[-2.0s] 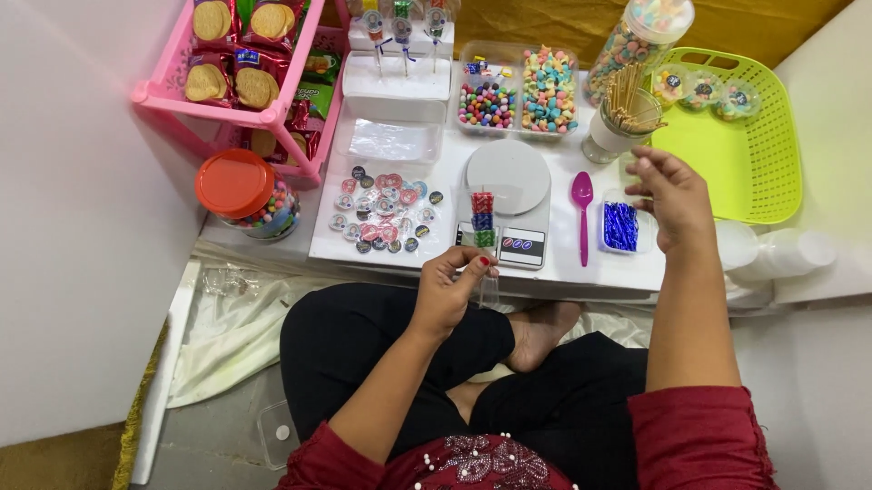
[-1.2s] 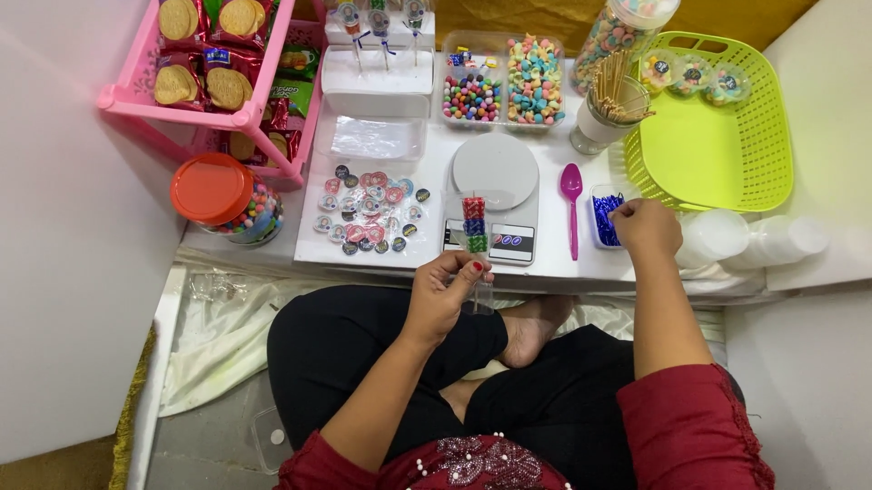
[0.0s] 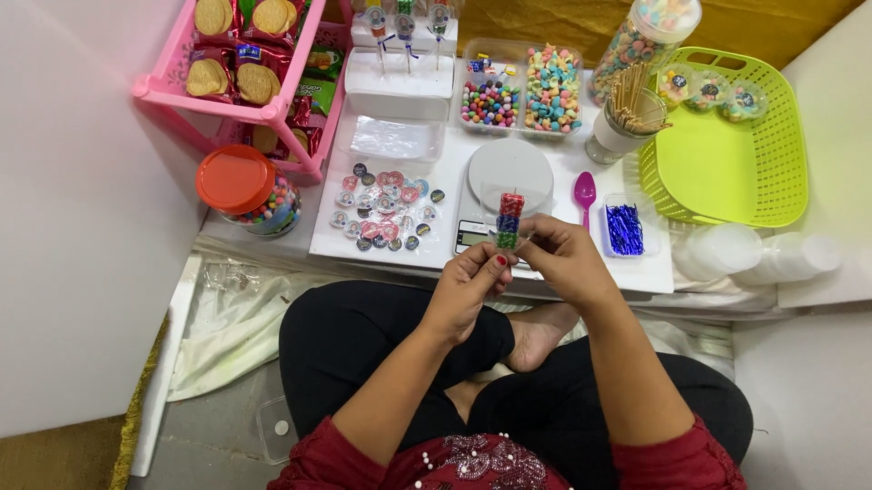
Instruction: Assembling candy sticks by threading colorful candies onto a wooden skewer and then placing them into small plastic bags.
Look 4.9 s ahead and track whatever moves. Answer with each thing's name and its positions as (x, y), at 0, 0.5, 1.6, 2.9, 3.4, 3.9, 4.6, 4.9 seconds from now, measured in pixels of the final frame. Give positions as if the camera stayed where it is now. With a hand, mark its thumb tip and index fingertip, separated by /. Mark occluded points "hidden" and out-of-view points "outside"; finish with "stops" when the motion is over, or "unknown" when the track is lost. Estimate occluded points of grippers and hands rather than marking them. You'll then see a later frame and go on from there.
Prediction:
candy skewer in clear bag: (507, 235) (523, 242) (498, 225) (504, 232) (506, 230) (501, 229) (477, 235) (479, 237)
blue twist tie: (520, 242) (500, 245) (471, 248) hidden (494, 250) (492, 249) (482, 258) (499, 253)
left hand: (505, 252)/(509, 260) (513, 262)/(497, 243) (492, 244)/(482, 239) (494, 256)/(493, 251) (493, 251)/(491, 246) (475, 252)/(489, 248) (466, 240)/(473, 256) (469, 244)/(480, 258)
right hand: (512, 244)/(510, 237) (513, 248)/(510, 228) (501, 247)/(500, 243) (473, 270)/(473, 268) (492, 245)/(496, 254) (487, 248)/(497, 265) (485, 261)/(506, 293) (491, 252)/(529, 271)

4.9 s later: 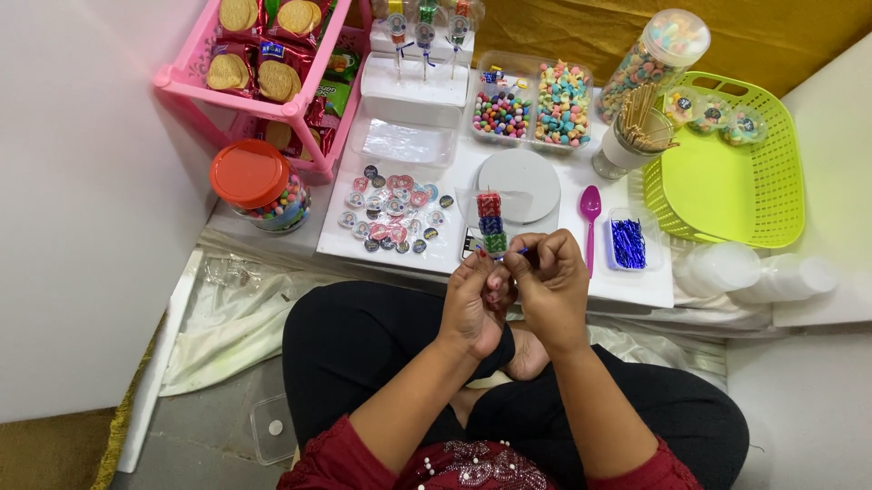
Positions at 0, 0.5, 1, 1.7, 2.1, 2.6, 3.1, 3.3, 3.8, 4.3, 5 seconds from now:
candy skewer in clear bag: (493, 238) (515, 250) (513, 249) (517, 248) (500, 240) (517, 240) (514, 241) (515, 241) (503, 235) (502, 233) (530, 256)
blue twist tie: (514, 255) hidden hidden hidden (493, 257) hidden hidden hidden (507, 254) stops
left hand: (482, 245)/(492, 259) (504, 256)/(504, 266) (504, 256)/(504, 260) (506, 257)/(504, 247) (492, 248)/(486, 254) (503, 248)/(497, 254) (503, 251)/(492, 250) (505, 247)/(497, 247) (494, 243)/(495, 257) (493, 241)/(485, 264) (515, 258)/(510, 264)
right hand: (505, 253)/(543, 273) (514, 254)/(551, 244) (512, 256)/(534, 227) (516, 253)/(524, 236) (507, 264)/(506, 258) (519, 247)/(512, 250) (514, 252)/(516, 250) (513, 249)/(517, 251) (524, 245)/(522, 241) (514, 247)/(512, 249) (532, 265)/(543, 262)

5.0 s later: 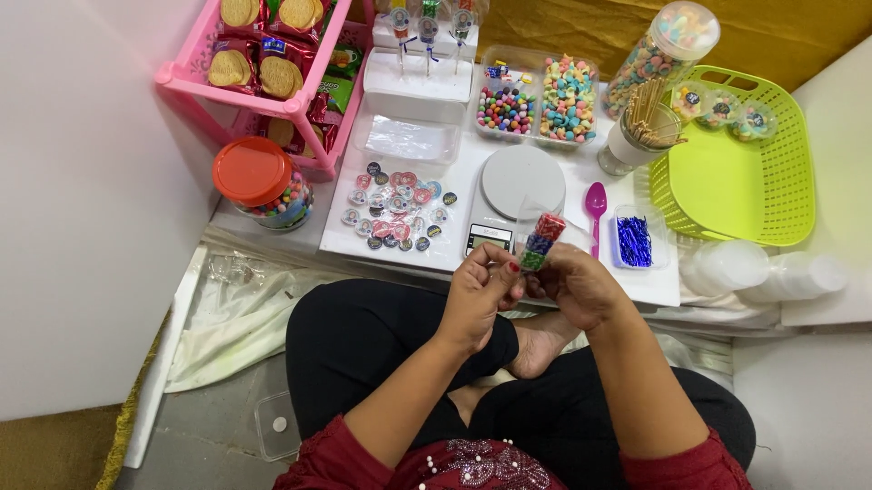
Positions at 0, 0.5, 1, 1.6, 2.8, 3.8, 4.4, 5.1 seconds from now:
candy skewer in clear bag: (534, 256) (504, 234) (524, 248) (522, 249) (525, 272) (518, 286) (530, 276) (540, 278)
blue twist tie: (508, 253) (507, 254) hidden hidden hidden (517, 305) hidden hidden
left hand: (519, 258)/(513, 264) (495, 245)/(490, 252) (509, 253)/(504, 259) (505, 256)/(505, 261) (540, 281)/(525, 251) (499, 240)/(505, 245) (535, 286)/(521, 241) (539, 291)/(531, 267)
right hand: (535, 265)/(546, 262) (507, 256)/(511, 248) (520, 256)/(511, 263) (538, 239)/(532, 205) (556, 222)/(535, 239) (539, 241)/(528, 247) (562, 232)/(549, 243) (551, 236)/(546, 241)

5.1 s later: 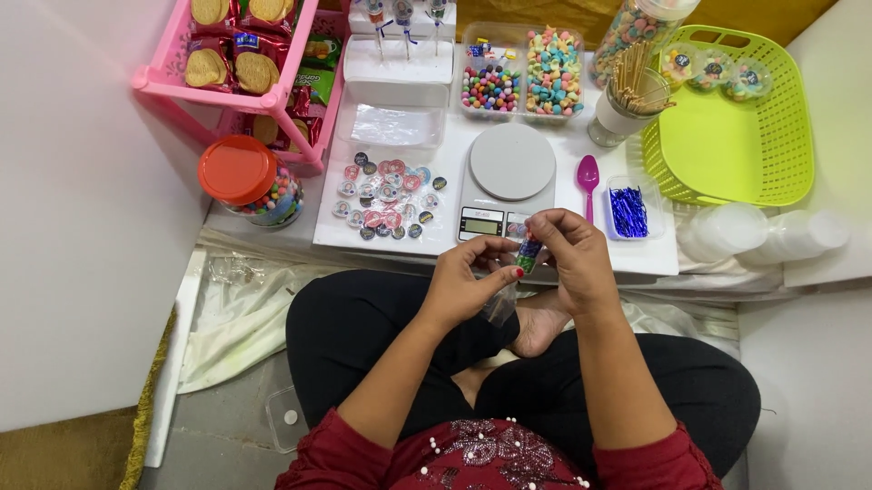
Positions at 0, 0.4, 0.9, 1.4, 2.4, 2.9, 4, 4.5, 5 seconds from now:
candy skewer in clear bag: (526, 260) (524, 267) (508, 252) (511, 250) (501, 235) (499, 259) (477, 257) (482, 248) (525, 204)
blue twist tie: hidden hidden hidden hidden hidden hidden (486, 272) (492, 263) (518, 221)
left hand: (525, 273)/(517, 249) (522, 280)/(516, 263) (507, 259)/(500, 241) (509, 257)/(500, 240) (504, 245)/(493, 226) (511, 249)/(501, 234) (478, 225)/(473, 209) (487, 205)/(483, 180) (479, 269)/(496, 231)
right hand: (535, 216)/(531, 222) (516, 233)/(518, 231) (531, 219)/(529, 191) (536, 216)/(533, 209) (507, 244)/(506, 236) (523, 223)/(523, 220) (485, 286)/(487, 276) (489, 277)/(493, 269) (510, 229)/(515, 228)

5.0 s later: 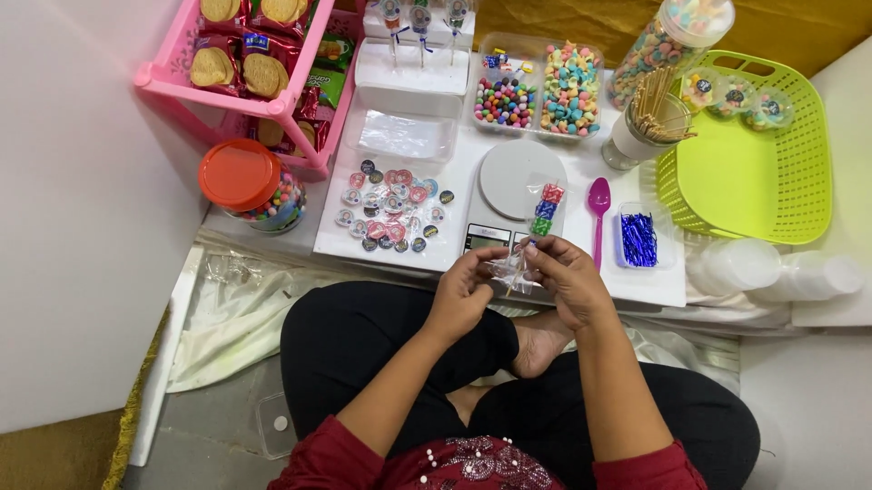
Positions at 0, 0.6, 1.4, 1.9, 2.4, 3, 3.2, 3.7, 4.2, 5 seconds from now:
candy skewer in clear bag: (541, 225) (554, 227) (527, 197) stops
blue twist tie: (533, 241) (539, 241) (527, 214) stops
left hand: (489, 287)/(509, 250) (496, 267)/(492, 261) (487, 276)/(493, 270) (506, 257)/(510, 246) (502, 268)/(505, 256) (375, 202)/(376, 189) (405, 228)/(410, 212) (411, 231)/(416, 218) (413, 236)/(415, 221) (414, 239)/(413, 211)
right hand: (524, 248)/(528, 247) (534, 244)/(537, 245) (529, 214)/(527, 213) (528, 216)/(542, 195) (516, 215)/(523, 197) (597, 220)/(605, 202) (512, 232)/(507, 221) (437, 233)/(434, 229) (438, 233)/(439, 230) (430, 205)/(429, 191)

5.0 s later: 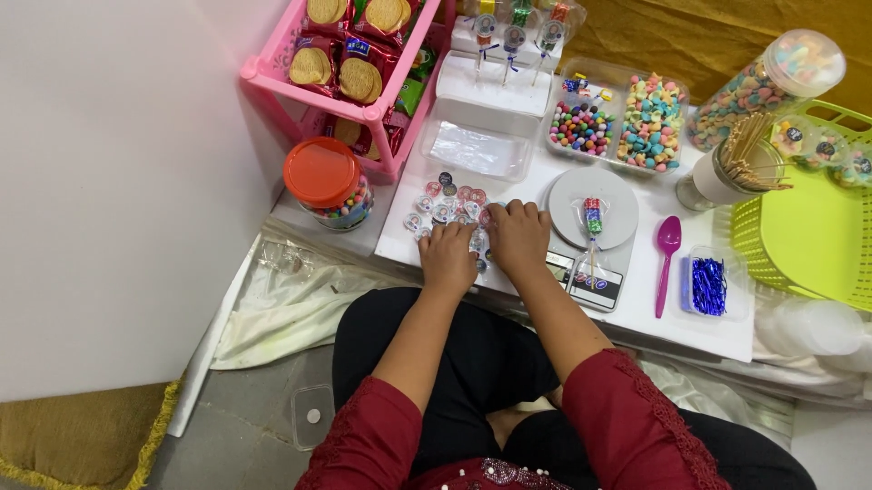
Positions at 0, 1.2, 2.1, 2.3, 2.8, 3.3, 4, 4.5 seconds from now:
small round sticker: hidden hidden (519, 226) (528, 226) (593, 219) (589, 215) (589, 220) (585, 224)
left hand: (471, 256)/(473, 228) (475, 260)/(478, 245) (508, 242)/(510, 228) (522, 246)/(524, 236) (565, 234)/(564, 225) (571, 221)/(564, 213) (583, 229)/(576, 222) (579, 233)/(569, 213)
right hand: (492, 224)/(492, 210) (483, 210)/(480, 211) (526, 239)/(519, 219) (536, 235)/(531, 219) (602, 218)/(599, 213) (597, 211)/(596, 209) (597, 222)/(622, 193) (585, 226)/(599, 215)

